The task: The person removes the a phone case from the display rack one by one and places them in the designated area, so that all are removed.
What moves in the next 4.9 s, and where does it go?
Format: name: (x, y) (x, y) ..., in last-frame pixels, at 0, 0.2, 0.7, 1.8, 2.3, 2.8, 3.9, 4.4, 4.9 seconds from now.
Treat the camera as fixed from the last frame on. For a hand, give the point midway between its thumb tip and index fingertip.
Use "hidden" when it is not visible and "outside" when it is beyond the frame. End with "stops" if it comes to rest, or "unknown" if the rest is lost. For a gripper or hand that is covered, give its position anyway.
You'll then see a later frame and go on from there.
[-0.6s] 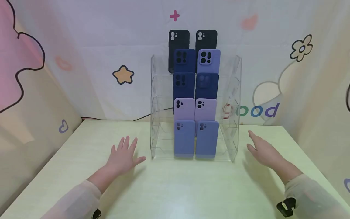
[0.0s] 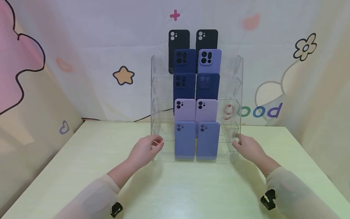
periwinkle blue phone case: (185, 141) (185, 141) (188, 140) (174, 145) (168, 154) (156, 160) (129, 174) (122, 176) (114, 177)
left hand: (166, 140) (172, 138) (181, 137) (170, 139) (164, 146) (153, 151) (128, 163) (122, 166) (114, 166)
right hand: (232, 136) (232, 138) (230, 142) (233, 144) stops

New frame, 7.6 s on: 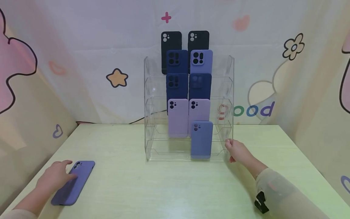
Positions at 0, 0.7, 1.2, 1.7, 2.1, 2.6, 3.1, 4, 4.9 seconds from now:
periwinkle blue phone case: (202, 140) (202, 140) (202, 140) (202, 140) (204, 142) (200, 140) (191, 145) (169, 159) (142, 169)

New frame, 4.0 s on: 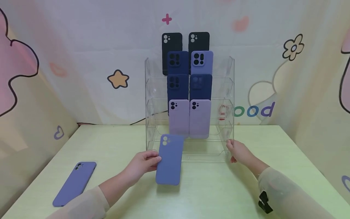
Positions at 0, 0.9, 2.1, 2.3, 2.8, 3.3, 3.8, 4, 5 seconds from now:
periwinkle blue phone case: (170, 159) (143, 170) (107, 182) (101, 183) (100, 185) (100, 183) (98, 183) stops
left hand: (165, 154) (140, 162) (109, 176) (104, 176) (110, 175) (113, 175) unknown

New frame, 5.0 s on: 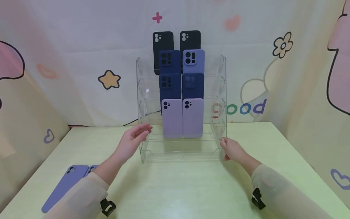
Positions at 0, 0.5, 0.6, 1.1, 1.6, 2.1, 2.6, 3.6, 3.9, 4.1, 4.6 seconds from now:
light lilac phone case: (172, 119) (172, 119) (172, 119) (172, 119) (173, 120) (167, 118) (165, 129) (156, 151) (151, 159) (148, 162) (140, 178)
left hand: (153, 128) (159, 122) (160, 121) (166, 119) (167, 120) (163, 120) (160, 131) (152, 150) (147, 155) (145, 159) (137, 172)

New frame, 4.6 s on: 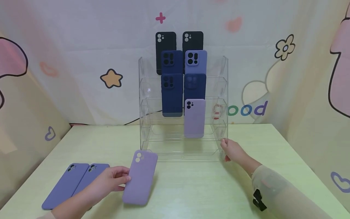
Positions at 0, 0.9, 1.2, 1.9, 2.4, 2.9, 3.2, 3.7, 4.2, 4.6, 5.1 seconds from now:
light lilac phone case: (141, 177) (121, 187) (118, 187) (118, 188) (113, 187) stops
left hand: (138, 171) (123, 179) (120, 175) (133, 188) (129, 187) (133, 168) (143, 155) (165, 139) (177, 127) (181, 120) (188, 119)

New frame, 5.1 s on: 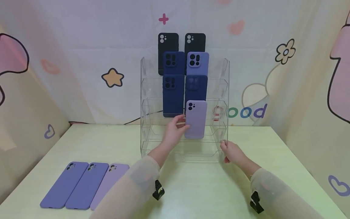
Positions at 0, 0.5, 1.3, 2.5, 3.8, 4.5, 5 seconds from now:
light lilac phone case: (196, 120) (198, 117) (189, 122) (176, 155) (140, 182) (137, 187) (134, 187)
left hand: (188, 120) (191, 119) (182, 123) (171, 152) (140, 175) (142, 176) (148, 184)

